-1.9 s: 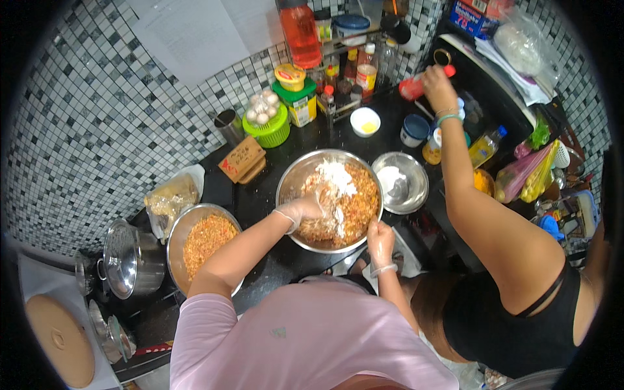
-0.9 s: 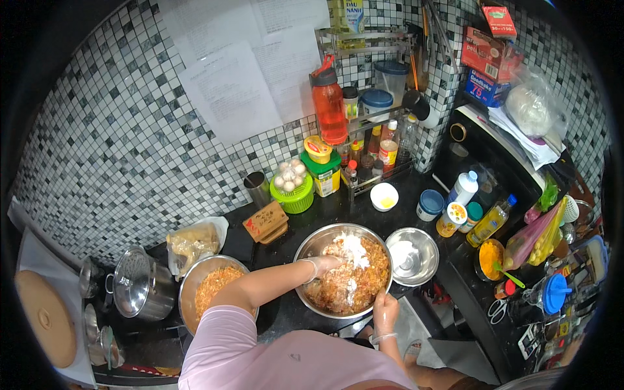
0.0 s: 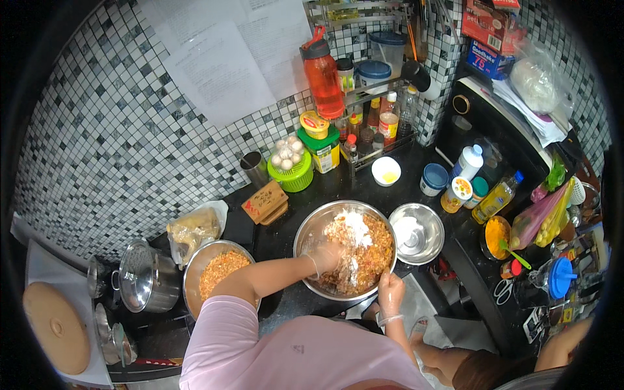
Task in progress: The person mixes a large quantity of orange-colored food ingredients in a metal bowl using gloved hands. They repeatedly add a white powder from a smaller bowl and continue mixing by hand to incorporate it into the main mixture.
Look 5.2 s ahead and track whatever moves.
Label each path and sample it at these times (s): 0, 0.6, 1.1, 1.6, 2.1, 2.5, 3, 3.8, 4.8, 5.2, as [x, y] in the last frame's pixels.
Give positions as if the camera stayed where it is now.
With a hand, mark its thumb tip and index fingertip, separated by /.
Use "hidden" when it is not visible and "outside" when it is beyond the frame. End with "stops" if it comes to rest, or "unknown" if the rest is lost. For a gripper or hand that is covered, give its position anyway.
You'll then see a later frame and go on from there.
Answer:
left hand: [335, 260]/[339, 256] [327, 278]/[338, 244] [326, 258]/[330, 242] [339, 239]/[344, 215] [360, 228]/[358, 229] [336, 265]/[339, 244] [327, 260]/[330, 252] [344, 236]/[341, 235] [327, 281]/[324, 266] [328, 262]/[328, 254]

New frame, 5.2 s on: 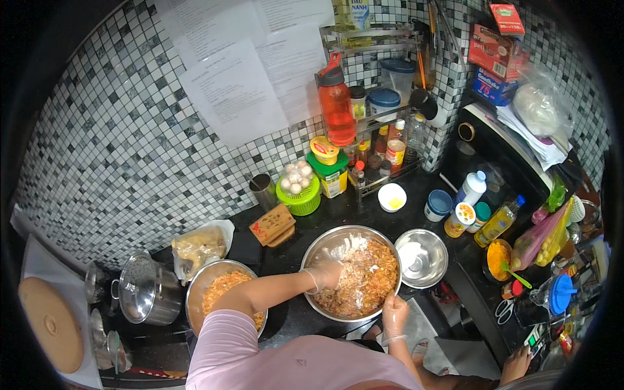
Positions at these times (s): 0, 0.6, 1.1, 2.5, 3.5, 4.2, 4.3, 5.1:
left hand: [333, 285]/[333, 277] [330, 298]/[346, 272] [333, 281]/[334, 276] [332, 270]/[332, 261] [341, 289]/[342, 268] [369, 256]/[363, 253] [370, 262]/[365, 255] [329, 291]/[326, 275]
right hand: [391, 294]/[388, 308] [393, 293]/[389, 307] [392, 294]/[389, 308] [388, 294]/[384, 306] [390, 292]/[388, 306] [389, 293]/[386, 306] [390, 292]/[387, 305] [394, 276]/[394, 292]

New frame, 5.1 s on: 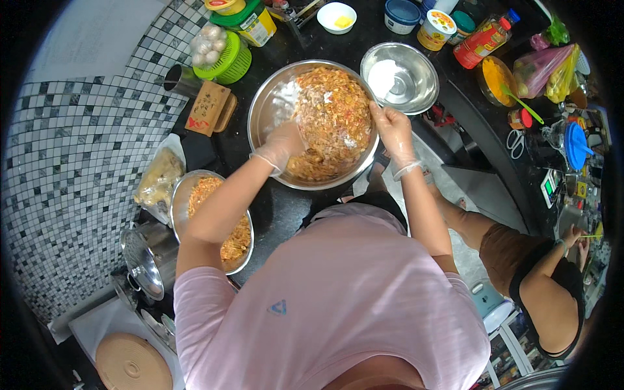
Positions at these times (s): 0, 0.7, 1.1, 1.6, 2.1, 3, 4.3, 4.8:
large metal mixing bowl of orange mixture: [314, 125] [320, 140] stops
left hand: [305, 148]/[294, 131] [320, 98]/[311, 83] [338, 122]/[322, 99] [321, 123]/[309, 103] [361, 121]/[354, 115] [324, 111]/[310, 98] [331, 174]/[342, 123] [320, 152]/[333, 118]
right hand: [372, 107]/[380, 127] [380, 132]/[385, 141] [380, 132]/[383, 141] [379, 133]/[380, 140] [377, 134]/[377, 144] [376, 133]/[381, 144] [380, 128]/[387, 138] [377, 127]/[385, 137]

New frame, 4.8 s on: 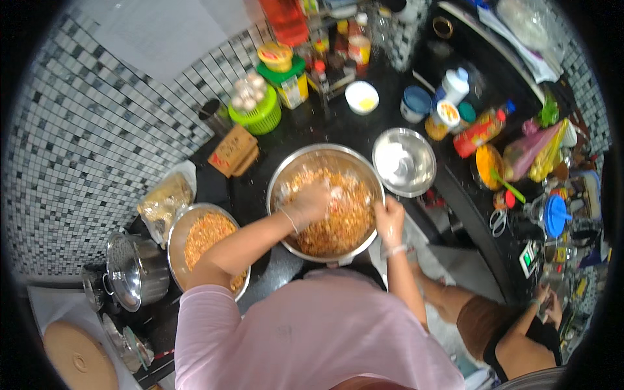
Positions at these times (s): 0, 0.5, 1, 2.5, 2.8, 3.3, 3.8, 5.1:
left hand: [324, 216]/[341, 188] [324, 183]/[313, 169] [351, 189]/[345, 186] [329, 212]/[335, 193] [328, 199]/[328, 180] [361, 178]/[359, 181] [348, 206]/[349, 184] [310, 210]/[320, 188]

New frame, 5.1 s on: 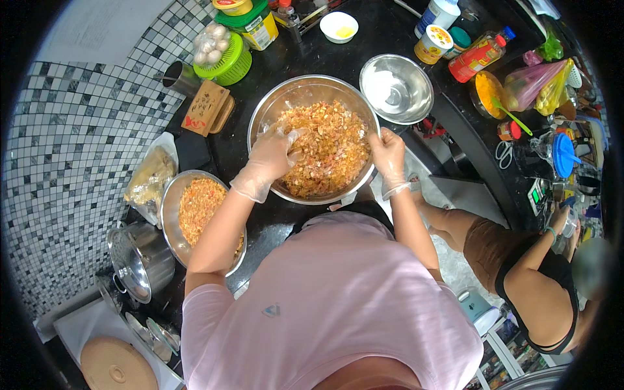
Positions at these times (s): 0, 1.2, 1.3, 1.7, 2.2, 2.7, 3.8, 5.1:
small metal powder bowl: [396, 89] [367, 70] [351, 76] [302, 101] [321, 77] [338, 95] [337, 86] [375, 80]
left hand: [298, 154]/[305, 129] [288, 136]/[280, 116] [288, 136]/[278, 116] [282, 135]/[262, 112] [283, 136]/[264, 111] [279, 137]/[261, 112] [287, 134]/[279, 111] [317, 142]/[312, 119]
right hand: [371, 133]/[370, 142] [409, 77]/[413, 81] [390, 83]/[397, 90] [339, 105]/[349, 112] [353, 79]/[366, 86] [376, 100]/[387, 111] [372, 110]/[380, 118] [392, 100]/[392, 113]

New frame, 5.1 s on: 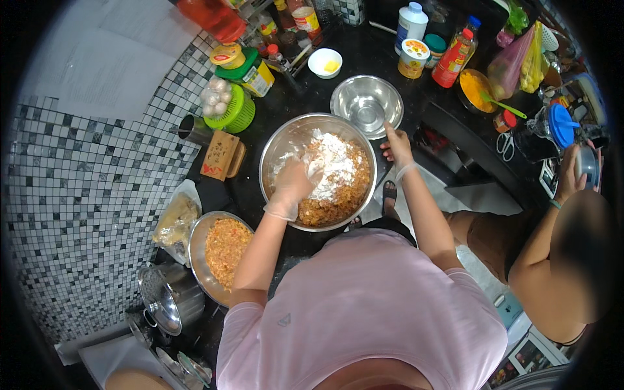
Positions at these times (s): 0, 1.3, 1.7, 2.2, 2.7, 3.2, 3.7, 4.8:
small metal powder bowl: [367, 106] [351, 83] [364, 101] stops
left hand: [322, 174]/[315, 153] [334, 171]/[314, 134] [326, 168]/[309, 155] [329, 165]/[318, 144] [326, 172]/[313, 164] [332, 181]/[321, 158] [315, 172]/[308, 161] [310, 174]/[306, 162]
right hand: [386, 122]/[390, 134] [379, 110]/[374, 110] [380, 122]/[379, 126] [370, 152]/[374, 150] [370, 152]/[371, 147] [371, 154]/[372, 148] [369, 153]/[370, 147] [370, 151]/[370, 144]

